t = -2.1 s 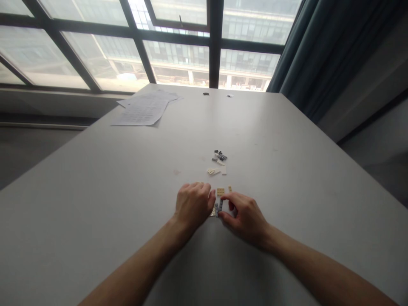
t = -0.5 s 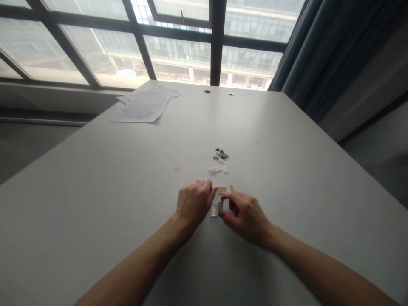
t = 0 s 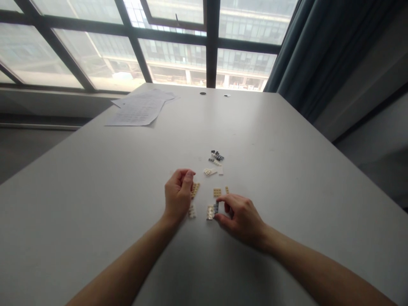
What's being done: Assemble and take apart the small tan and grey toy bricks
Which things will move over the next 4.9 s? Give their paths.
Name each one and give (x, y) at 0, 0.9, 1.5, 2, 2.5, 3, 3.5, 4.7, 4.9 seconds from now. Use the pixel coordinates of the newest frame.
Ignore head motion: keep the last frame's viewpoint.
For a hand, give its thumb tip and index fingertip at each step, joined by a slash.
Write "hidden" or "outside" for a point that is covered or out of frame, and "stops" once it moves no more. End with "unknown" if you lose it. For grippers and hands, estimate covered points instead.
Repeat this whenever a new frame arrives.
long grey brick: (217, 207) (219, 213) (219, 213) (227, 198) (237, 182) stops
narrow white brick: (217, 163) (217, 163) (217, 163) (217, 163) (217, 163) hidden hidden hidden (232, 179)
left hand: (191, 173)/(193, 177) (213, 220)/(214, 206) (214, 219)/(214, 207) (201, 204)/(196, 184) (179, 177)/(182, 176) (214, 161)/(218, 161) (221, 160)/(221, 161) (226, 175)/(228, 176) (228, 178)/(230, 178)
right hand: (218, 216)/(216, 205) (221, 221)/(218, 208) (222, 220)/(218, 208) (229, 204)/(226, 194) (239, 187)/(234, 180) (238, 187)/(233, 178) (237, 186)/(234, 178) stops

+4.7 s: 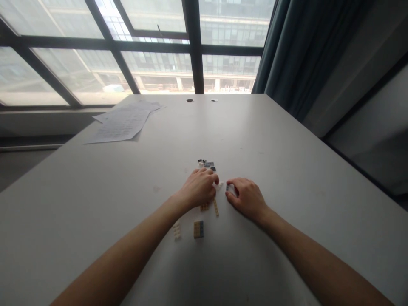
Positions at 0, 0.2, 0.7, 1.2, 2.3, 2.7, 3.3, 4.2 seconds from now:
short grey plate: (198, 171) (198, 171) (198, 171) (198, 171) (200, 172) (213, 188) (214, 198) hidden
left hand: (215, 186)/(218, 185) (217, 188)/(219, 188) (216, 185)/(216, 184) (191, 175)/(189, 176) (199, 173)/(200, 174) (210, 190)/(212, 188) (213, 194)/(215, 195) (216, 197)/(215, 199)
right hand: (228, 192)/(227, 185) (228, 193)/(226, 186) (227, 193)/(225, 180) (226, 193)/(225, 185) (225, 193)/(224, 184) (229, 188)/(227, 179) (219, 202)/(216, 202) (219, 204)/(214, 198)

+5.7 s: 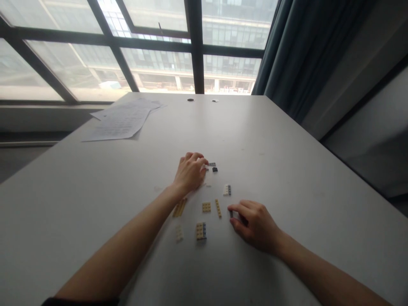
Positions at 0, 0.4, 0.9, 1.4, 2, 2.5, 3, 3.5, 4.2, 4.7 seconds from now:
small black piece: (206, 161) (206, 161) (208, 163) (207, 159) (234, 209) (238, 217) (228, 228) (231, 227) (229, 230) hidden
left hand: (204, 167)/(208, 165) (196, 164)/(202, 163) (206, 162)/(210, 164) (206, 159)/(209, 159) (234, 203)/(228, 201) (231, 205)/(231, 209) (224, 253)/(233, 255) (225, 255)/(229, 252) (227, 254)/(230, 251) (227, 251)/(233, 243)
right hand: (233, 219)/(228, 212) (233, 219)/(229, 212) (234, 218)/(229, 212) (235, 216)/(229, 209) (239, 219)/(235, 206) (240, 220)/(239, 219) (232, 232)/(234, 237) (238, 224)/(234, 226) (233, 230)/(233, 233) (234, 233)/(236, 236)

